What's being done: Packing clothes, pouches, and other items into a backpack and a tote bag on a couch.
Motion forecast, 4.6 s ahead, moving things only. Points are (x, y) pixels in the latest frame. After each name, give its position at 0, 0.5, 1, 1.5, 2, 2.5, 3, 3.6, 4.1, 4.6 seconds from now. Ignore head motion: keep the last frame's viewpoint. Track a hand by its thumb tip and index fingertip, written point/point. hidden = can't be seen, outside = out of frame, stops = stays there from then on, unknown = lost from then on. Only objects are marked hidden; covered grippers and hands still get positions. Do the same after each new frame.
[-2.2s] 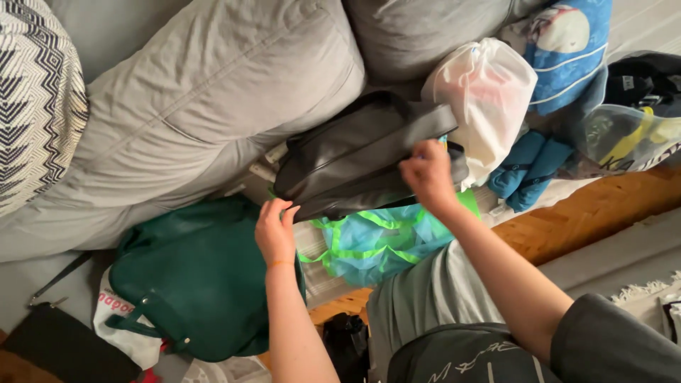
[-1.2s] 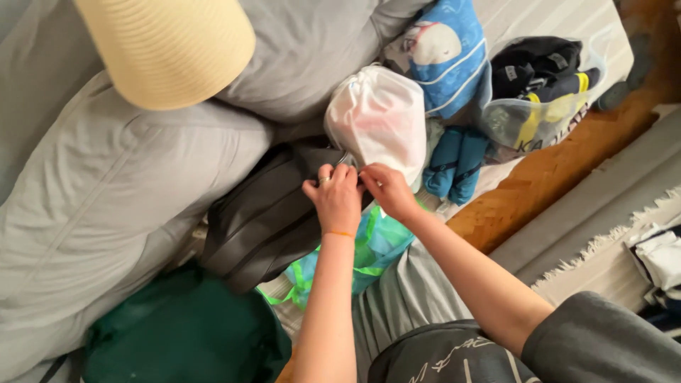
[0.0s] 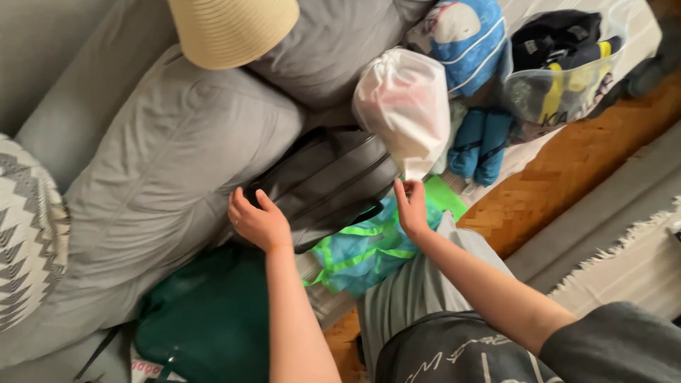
black leather zip bag: (325, 186) (312, 211) (292, 253) (439, 317) outside outside outside outside outside outside
left hand: (258, 190)/(239, 188) (254, 223)/(230, 214) (335, 368)/(308, 345) outside outside unknown
right hand: (396, 183)/(403, 183) (354, 240)/(354, 259) (325, 379)/(305, 331) outside/(525, 346) outside outside outside outside outside outside

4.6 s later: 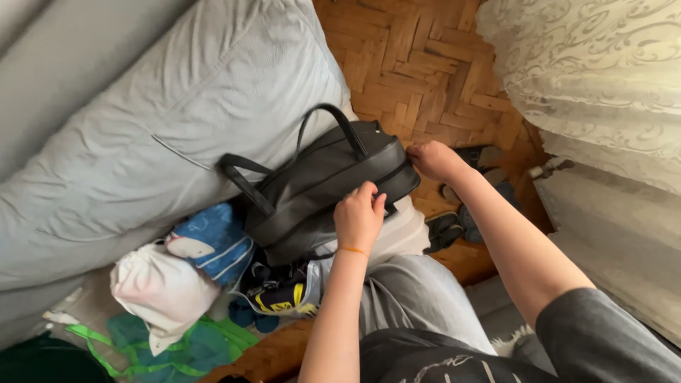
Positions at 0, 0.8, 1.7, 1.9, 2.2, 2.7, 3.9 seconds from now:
black leather zip bag: (330, 189) (330, 189) (333, 193) (333, 193) (333, 193) (333, 193) (314, 183)
teal rolled towels: (253, 313) (253, 313) (253, 313) (253, 313) (268, 307) (244, 343) (339, 238)
left hand: (383, 193)/(373, 193) (323, 227)/(321, 226) (232, 346)/(220, 347) (253, 336)/(223, 325) (273, 334)/(252, 317) (243, 352)/(212, 350) (345, 255)/(339, 208)
right hand: (410, 159)/(410, 157) (392, 202)/(386, 186) (291, 282)/(282, 274) (252, 347)/(243, 341) (270, 364)/(261, 359) (323, 288)/(317, 276) (350, 267)/(349, 260)

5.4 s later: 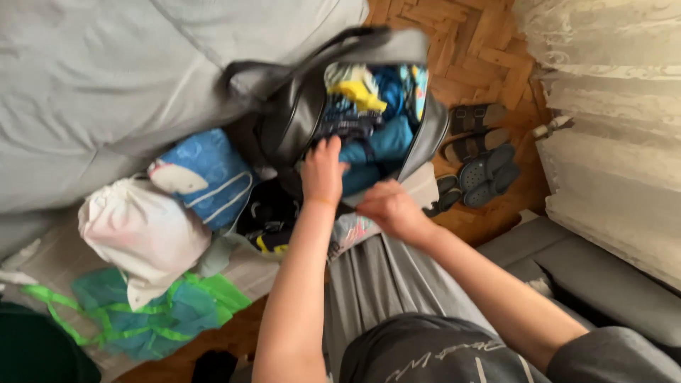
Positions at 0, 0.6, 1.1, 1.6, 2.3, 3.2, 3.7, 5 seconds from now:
black leather zip bag: (351, 117) (371, 126) (383, 143) (380, 145) (344, 144) (331, 142) (340, 140) (354, 141)
teal rolled towels: (375, 154) (367, 186) stops
pale green cloth: (218, 253) (218, 253) (218, 253) (268, 272) (375, 163) (346, 158) (363, 154) (368, 133)
left hand: (344, 167)/(338, 150) (348, 189)/(325, 191) (256, 277)/(240, 272) (284, 283)/(265, 280) (358, 168)/(355, 148) (361, 181)/(374, 158) (345, 180)/(345, 135) (370, 157)/(375, 131)
right hand: (360, 217)/(362, 212) (378, 201)/(376, 199) (389, 214)/(394, 205) (381, 207)/(379, 202) (401, 212)/(400, 214) (368, 183)/(371, 178) (398, 217)/(389, 211) (383, 167)/(388, 134)

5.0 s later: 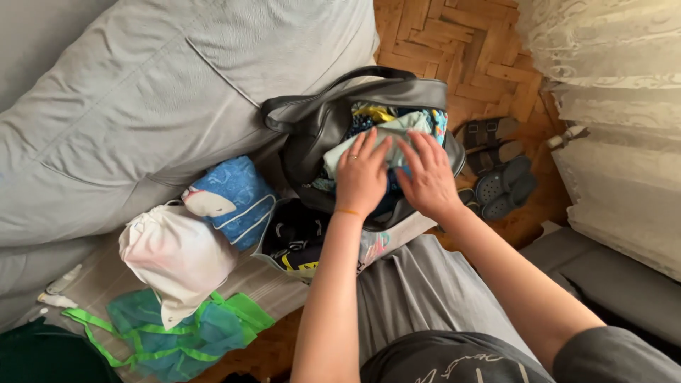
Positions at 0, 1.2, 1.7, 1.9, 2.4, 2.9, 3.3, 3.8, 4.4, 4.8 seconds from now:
black leather zip bag: (367, 149) (378, 151) (373, 149) (373, 149) (377, 147) (393, 137) (394, 141) (388, 142) (393, 145) (377, 150)
pale green cloth: (381, 140) (370, 154) (382, 149) (411, 142) stops
left hand: (384, 164)/(388, 138) (313, 192)/(300, 186) (347, 191)/(343, 200) (330, 194)/(331, 201) (323, 208)/(321, 196) (333, 193)/(333, 186) (332, 195)/(329, 191) (326, 191)/(324, 191) (327, 193)/(323, 192) (304, 201)/(299, 201)
right hand: (398, 173)/(401, 140) (369, 146)/(370, 127) (370, 146)/(376, 122) (366, 158)/(372, 137) (333, 197)/(341, 195) (357, 188)/(372, 197) (377, 175)/(391, 185) (365, 172)/(374, 177) (383, 174)/(393, 179) (410, 199)/(420, 184)

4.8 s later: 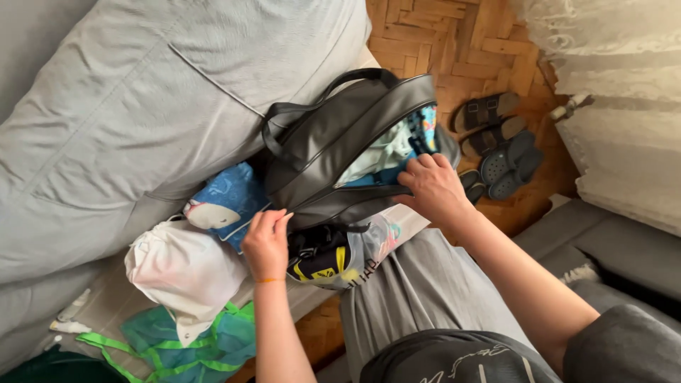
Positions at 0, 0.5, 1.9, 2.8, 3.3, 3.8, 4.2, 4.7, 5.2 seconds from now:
black leather zip bag: (356, 154) (344, 154) (346, 170) (378, 161) (401, 145) (420, 142) (379, 182) (354, 223) (366, 228)
pale green cloth: (381, 154) (380, 142) (354, 178) (341, 260) stops
left hand: (288, 214)/(283, 214) (381, 167)/(378, 135) (335, 199)/(335, 208) (365, 197)/(336, 177) (377, 143)/(359, 150) (408, 169)/(378, 178) (391, 227)/(378, 245) (322, 246)/(324, 266) (328, 230)/(334, 246)
right hand: (396, 201)/(404, 184) (394, 195)/(402, 192) (378, 183)/(386, 174) (391, 208)/(404, 196) (443, 167)/(439, 199) (469, 134)/(473, 159) (405, 172)/(424, 188) (366, 200)/(372, 180) (350, 211)/(343, 175)

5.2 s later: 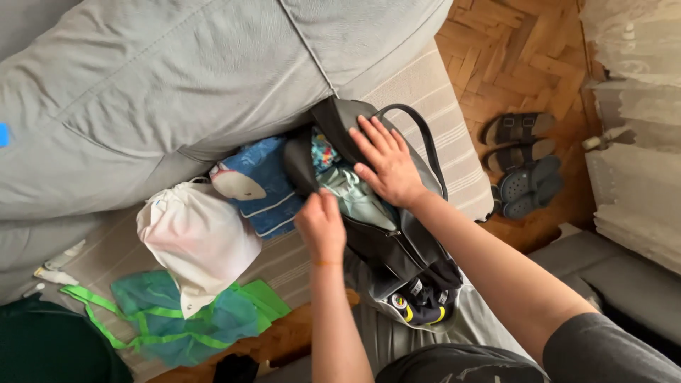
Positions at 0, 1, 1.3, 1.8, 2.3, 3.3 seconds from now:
black leather zip bag: (367, 189) (359, 174) (356, 166) (360, 168) (354, 157) (355, 190)
left hand: (326, 185)/(329, 204) (348, 164)/(344, 170) (401, 231)/(359, 217) (405, 244)/(370, 222) (398, 206)/(388, 201) (355, 193)/(348, 193)
right hand: (354, 167)/(355, 126) (389, 228)/(388, 218) (389, 217)/(391, 212) (399, 230)/(412, 213) (397, 213)/(408, 209) (396, 262)/(413, 266)

